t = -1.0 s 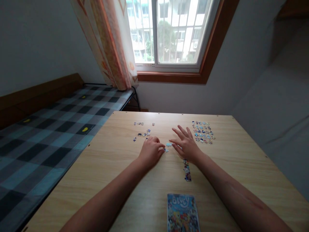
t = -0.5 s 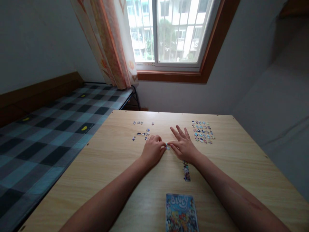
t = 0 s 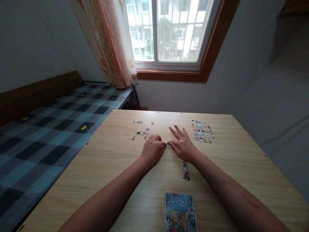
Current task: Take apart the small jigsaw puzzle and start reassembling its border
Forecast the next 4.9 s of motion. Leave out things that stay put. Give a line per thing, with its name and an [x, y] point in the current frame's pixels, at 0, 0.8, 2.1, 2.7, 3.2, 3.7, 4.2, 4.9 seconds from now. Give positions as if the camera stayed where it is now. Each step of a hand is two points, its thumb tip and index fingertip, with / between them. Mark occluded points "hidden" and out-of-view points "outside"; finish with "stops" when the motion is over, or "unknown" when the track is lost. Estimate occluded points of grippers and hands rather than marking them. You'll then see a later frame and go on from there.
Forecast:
pale blue edge puzzle piece: hidden hidden [151, 148] [167, 148] [168, 147] [168, 147] [170, 147] [167, 149]
left hand: [165, 146]/[166, 146] [165, 146]/[165, 147] [149, 149]/[150, 149] [166, 150]/[166, 150] [167, 149]/[167, 148] [167, 150]/[167, 149] [168, 150]/[168, 149] [157, 138]/[157, 139]
right hand: [170, 145]/[166, 143] [172, 143]/[168, 142] [179, 141]/[175, 142] [171, 146]/[167, 145] [171, 146]/[167, 146] [171, 146]/[169, 147] [174, 143]/[171, 143] [181, 138]/[179, 141]

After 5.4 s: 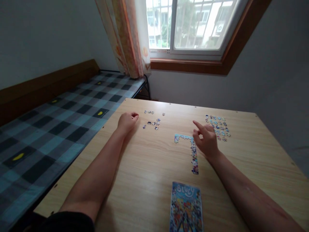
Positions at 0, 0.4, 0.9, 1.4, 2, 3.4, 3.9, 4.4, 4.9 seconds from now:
multicolored edge puzzle piece: [153, 112] [153, 112] [153, 112] [152, 112] [174, 135] [176, 142] stops
left hand: [138, 116]/[138, 116] [145, 116]/[146, 116] [150, 112]/[151, 110] [152, 113]/[152, 112] [171, 136]/[171, 137] [174, 143]/[175, 143] stops
right hand: [195, 131]/[192, 122] [195, 131]/[191, 122] [195, 131]/[190, 121] [194, 132]/[188, 123] [185, 135]/[183, 134] [178, 142]/[176, 141] stops

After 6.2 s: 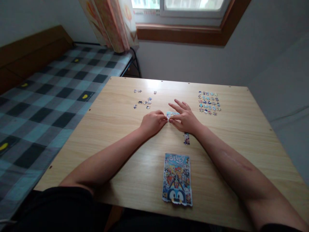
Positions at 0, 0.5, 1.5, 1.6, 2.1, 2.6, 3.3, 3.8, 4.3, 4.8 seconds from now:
dark patterned edge puzzle piece: [140, 91] [140, 91] [140, 91] [140, 91] [140, 91] [137, 90] [167, 112] [167, 114] [166, 124] [165, 123]
left hand: [167, 121]/[167, 121] [165, 118]/[166, 118] [128, 99]/[130, 99] [130, 104]/[132, 103] [130, 101]/[131, 100] [137, 91]/[138, 90] [167, 112]/[165, 115] [169, 115]/[166, 118] [164, 118]/[165, 118] [165, 119]/[166, 120]
right hand: [170, 121]/[170, 121] [182, 107]/[179, 108] [185, 106]/[182, 107] [185, 106]/[182, 107] [185, 107]/[182, 107] [184, 107]/[181, 108] [171, 117]/[168, 116] [170, 118]/[167, 119] [168, 125]/[167, 126] [167, 125]/[166, 127]

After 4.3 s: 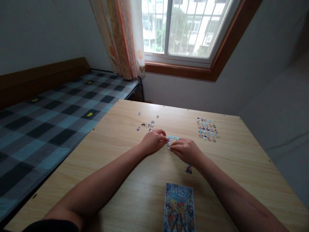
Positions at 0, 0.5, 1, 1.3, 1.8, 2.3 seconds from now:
left hand: [167, 142]/[168, 142] [168, 143]/[169, 144] [170, 143]/[170, 143] [170, 143]/[170, 144] [170, 143]/[170, 143] [140, 116]/[141, 116]
right hand: [171, 150]/[170, 151] [170, 150]/[169, 152] [172, 147]/[171, 150] [172, 147]/[171, 149] [177, 141]/[175, 142] [184, 136]/[178, 132]

